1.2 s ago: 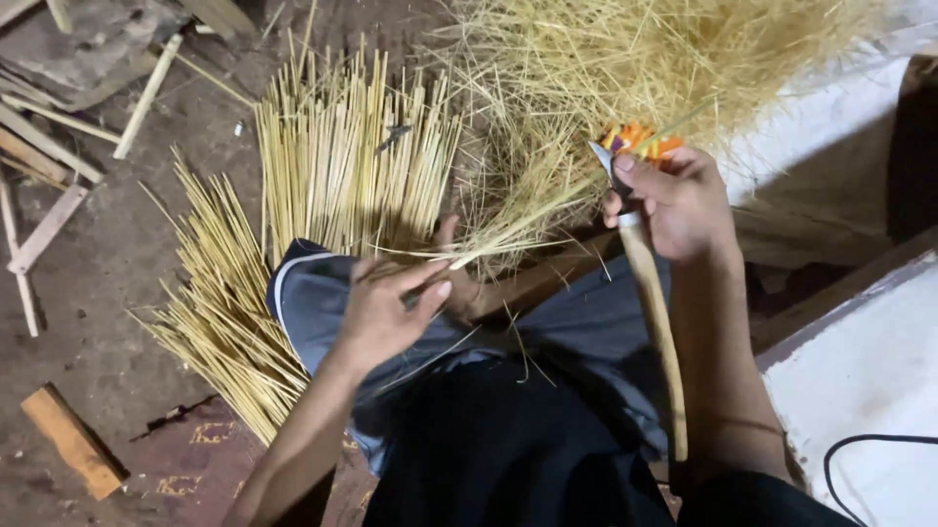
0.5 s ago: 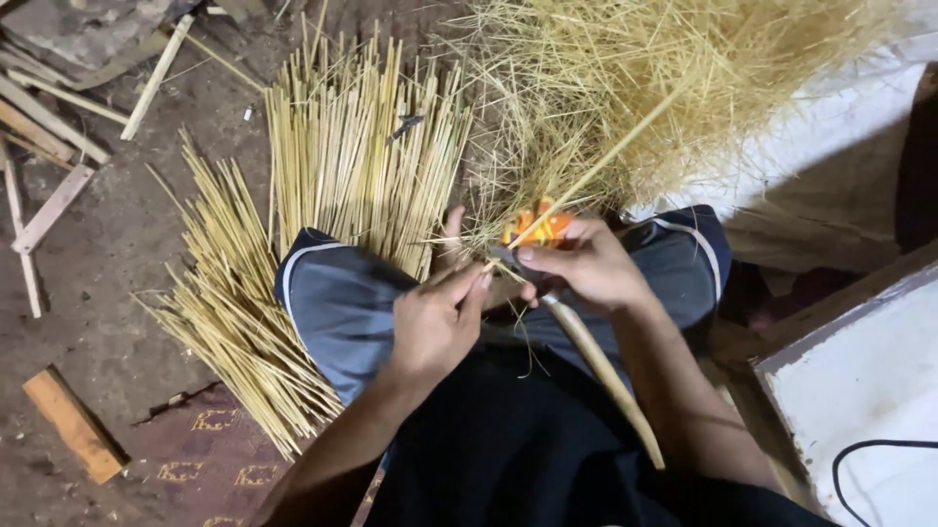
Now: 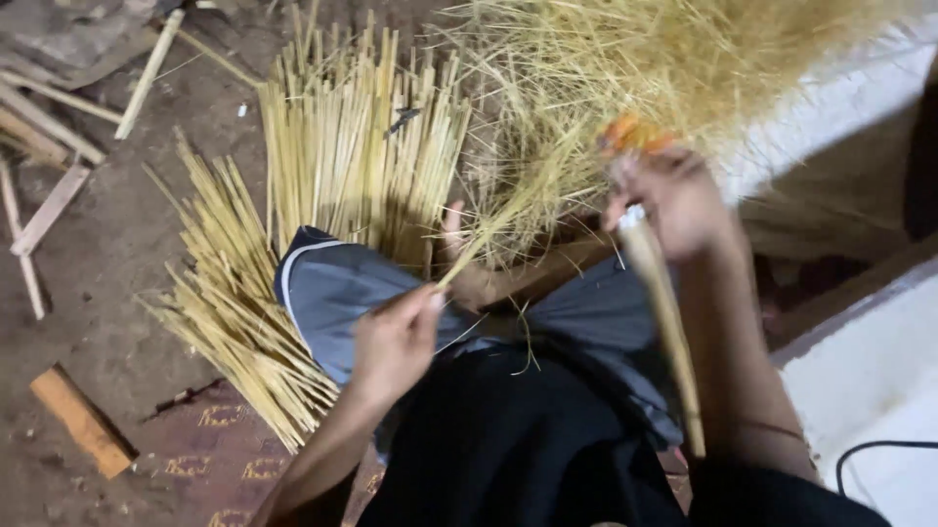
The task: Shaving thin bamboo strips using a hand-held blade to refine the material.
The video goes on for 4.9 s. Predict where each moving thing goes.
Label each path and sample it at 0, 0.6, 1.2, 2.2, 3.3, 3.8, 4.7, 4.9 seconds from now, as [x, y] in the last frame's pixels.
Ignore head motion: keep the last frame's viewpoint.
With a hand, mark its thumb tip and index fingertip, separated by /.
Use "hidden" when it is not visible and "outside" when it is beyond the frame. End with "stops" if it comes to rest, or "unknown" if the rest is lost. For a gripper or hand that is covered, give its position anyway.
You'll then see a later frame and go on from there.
left hand: [437, 297]/[444, 284] [437, 307]/[444, 295] [474, 295]/[492, 296] [438, 311]/[447, 295] [466, 219]/[459, 202] [533, 290]/[540, 272] [453, 286]/[465, 282] [464, 289]/[470, 280]
right hand: [618, 177]/[614, 188] [655, 144]/[645, 158] [555, 232]/[552, 241] [647, 198]/[622, 203] [591, 212]/[590, 220] [606, 199]/[602, 203] [660, 204]/[634, 198] [560, 232]/[559, 233]

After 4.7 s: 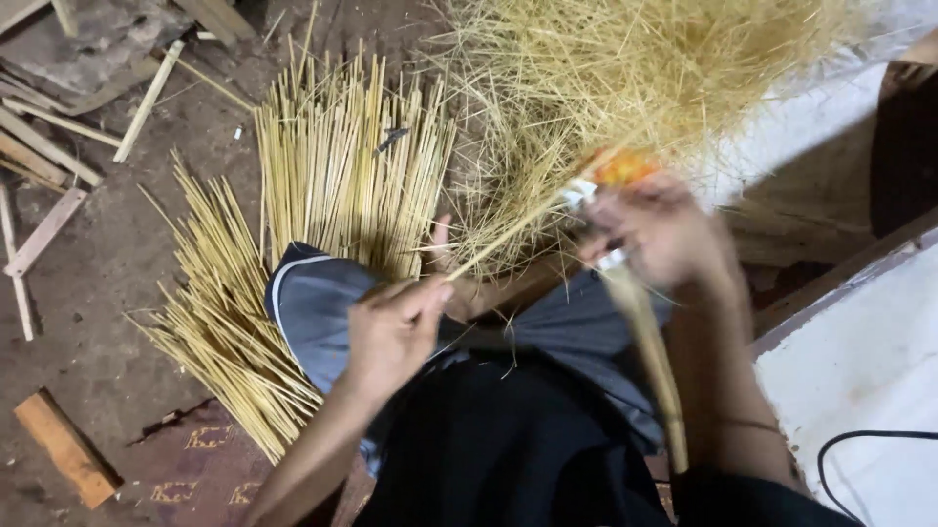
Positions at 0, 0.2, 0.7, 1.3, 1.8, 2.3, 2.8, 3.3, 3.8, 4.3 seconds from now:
left hand: [441, 288]/[453, 284] [452, 291]/[458, 282] [458, 280]/[464, 269] [449, 286]/[455, 278] [442, 285]/[447, 276] [438, 277]/[445, 268] [404, 215]/[402, 200] [443, 266]/[446, 258] [424, 288]/[429, 282] [335, 328]/[334, 317]
right hand: [638, 203]/[613, 197] [544, 232]/[542, 233] [503, 257]/[488, 249] [553, 218]/[552, 227] [581, 198]/[584, 204] [551, 212]/[550, 215] [534, 217]/[536, 229] [561, 181]/[560, 184] [652, 142]/[650, 139] [423, 251]/[421, 247]

